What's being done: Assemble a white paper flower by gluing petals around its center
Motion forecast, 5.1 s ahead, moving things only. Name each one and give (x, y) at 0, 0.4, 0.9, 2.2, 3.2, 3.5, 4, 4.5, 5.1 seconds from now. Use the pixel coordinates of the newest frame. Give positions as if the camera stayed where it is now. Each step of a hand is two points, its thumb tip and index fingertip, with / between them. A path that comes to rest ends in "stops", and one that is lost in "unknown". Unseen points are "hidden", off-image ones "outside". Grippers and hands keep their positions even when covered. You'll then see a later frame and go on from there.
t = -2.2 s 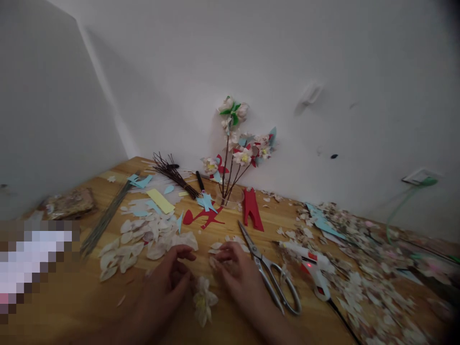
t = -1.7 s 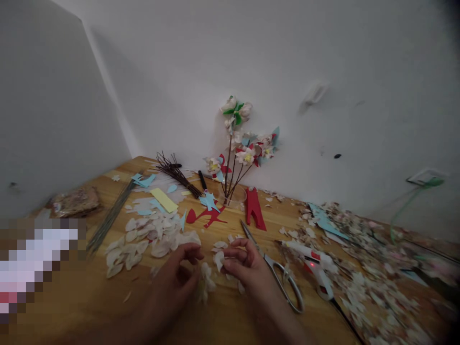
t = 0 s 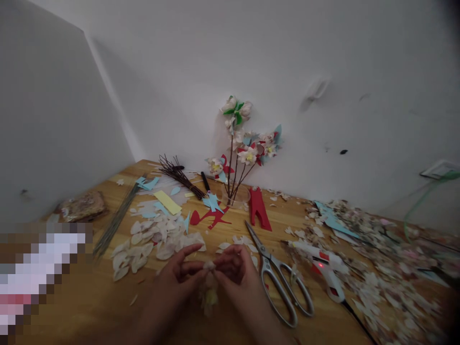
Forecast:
white paper flower with yellow center: (209, 293) (211, 295) (211, 302) (211, 288) (209, 298) (217, 296) (217, 282) (214, 282) (249, 319)
white petal: (209, 266) (210, 268) (209, 271) (208, 267) (202, 259) (192, 251) (191, 269) (202, 259) (205, 264)
left hand: (208, 267)/(201, 246) (212, 269)/(203, 254) (207, 261)/(205, 252) (209, 264)/(202, 248) (205, 260)/(199, 251) (192, 244)/(191, 244) (201, 269)/(204, 266) (201, 262)/(198, 239) (208, 263)/(200, 242)
right hand: (214, 273)/(225, 256) (216, 271)/(226, 257) (220, 280)/(208, 270) (222, 273)/(232, 261) (215, 286)/(219, 261) (223, 286)/(228, 265) (226, 279)/(231, 259) (222, 282)/(227, 257) (348, 310)/(344, 306)

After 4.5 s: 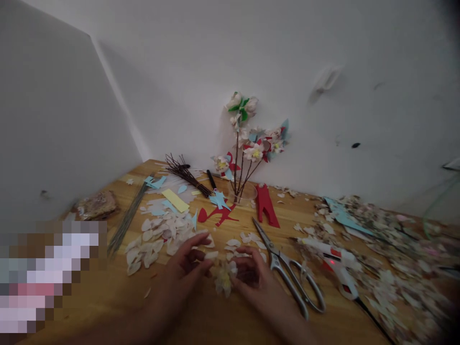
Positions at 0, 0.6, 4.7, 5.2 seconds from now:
white paper flower with yellow center: (224, 277) (260, 313) (260, 313) (262, 289)
white petal: (211, 255) (215, 259) (226, 267) (225, 267)
left hand: (211, 257)/(207, 235) (217, 259)/(208, 239) (225, 263)/(212, 248) (224, 265)/(211, 249)
right hand: (232, 278)/(236, 253) (362, 307)/(358, 303) (324, 266)/(329, 270) (271, 293)/(272, 257)

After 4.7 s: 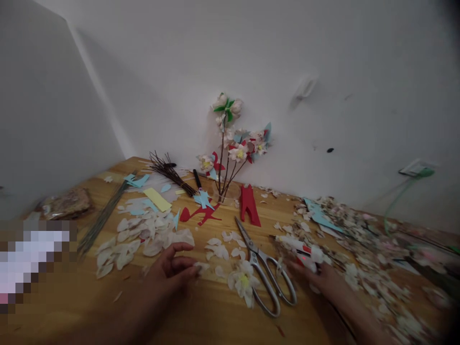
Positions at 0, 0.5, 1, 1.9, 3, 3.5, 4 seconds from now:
white paper flower with yellow center: (244, 282) (236, 287) (241, 277) (217, 279) (216, 272) (215, 279) (211, 287)
white petal: (202, 266) (201, 266) (199, 267) (202, 274) (198, 266) (200, 269) (200, 293)
left hand: (201, 262)/(190, 247) (199, 264)/(189, 249) (199, 265)/(188, 251) (202, 275)/(190, 259) (199, 264)/(187, 251) (200, 268)/(191, 255) (196, 294)/(206, 289)
right hand: (297, 262)/(302, 266) (245, 290)/(250, 255) (248, 262)/(251, 249) (227, 269)/(234, 257) (227, 267)/(234, 258) (225, 276)/(235, 262) (226, 295)/(234, 280)

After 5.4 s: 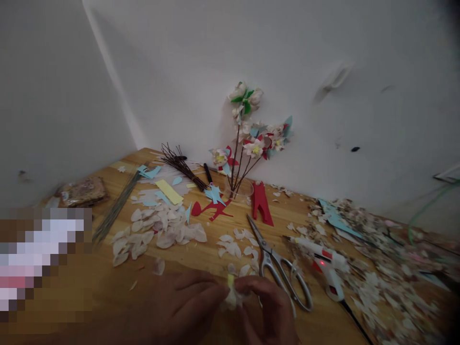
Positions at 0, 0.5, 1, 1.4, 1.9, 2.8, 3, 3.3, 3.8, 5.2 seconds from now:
white paper flower with yellow center: (232, 291) (233, 292) (231, 287) (226, 284) (226, 286) (225, 287) (225, 288) (225, 287) (221, 288) (226, 294)
left hand: (220, 303)/(225, 292) (215, 313)/(235, 291) unknown
right hand: (243, 302)/(253, 285) (244, 302)/(251, 285) (243, 288)/(253, 271) (232, 285)/(243, 269) (232, 289)/(240, 274) (231, 290)/(239, 276) (231, 290)/(240, 273) (229, 289)/(241, 272) (230, 291)/(239, 271) (230, 298)/(240, 266)

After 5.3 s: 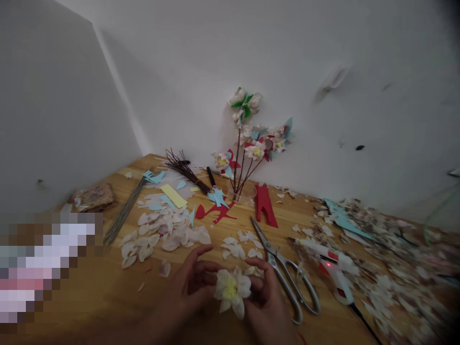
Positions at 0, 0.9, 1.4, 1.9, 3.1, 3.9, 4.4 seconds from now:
white paper flower with yellow center: (232, 290) (230, 293) (228, 290) (229, 289) (224, 266) (187, 244) (210, 289)
right hand: (233, 296)/(246, 265) (234, 292)/(245, 260) (231, 287)/(243, 259) (230, 285)/(243, 259) (288, 251)/(289, 245) (336, 281)/(344, 302) (302, 267)/(310, 291)

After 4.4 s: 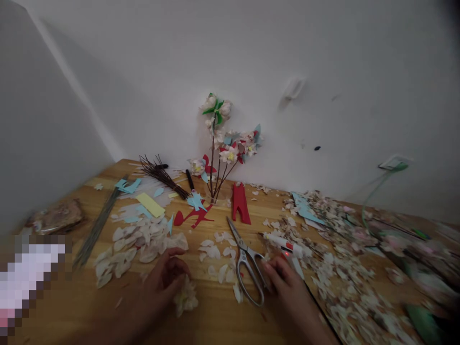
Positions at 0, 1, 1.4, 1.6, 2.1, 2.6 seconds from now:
left hand: (189, 272)/(185, 254) (180, 269)/(178, 247) (170, 263)/(171, 242) (167, 259)/(171, 242) (164, 255)/(163, 248) (167, 258)/(168, 246)
right hand: (264, 262)/(270, 280) (251, 262)/(246, 254) (240, 248)/(235, 237) (240, 247)/(237, 233) (241, 242)/(236, 231) (222, 243)/(218, 233)

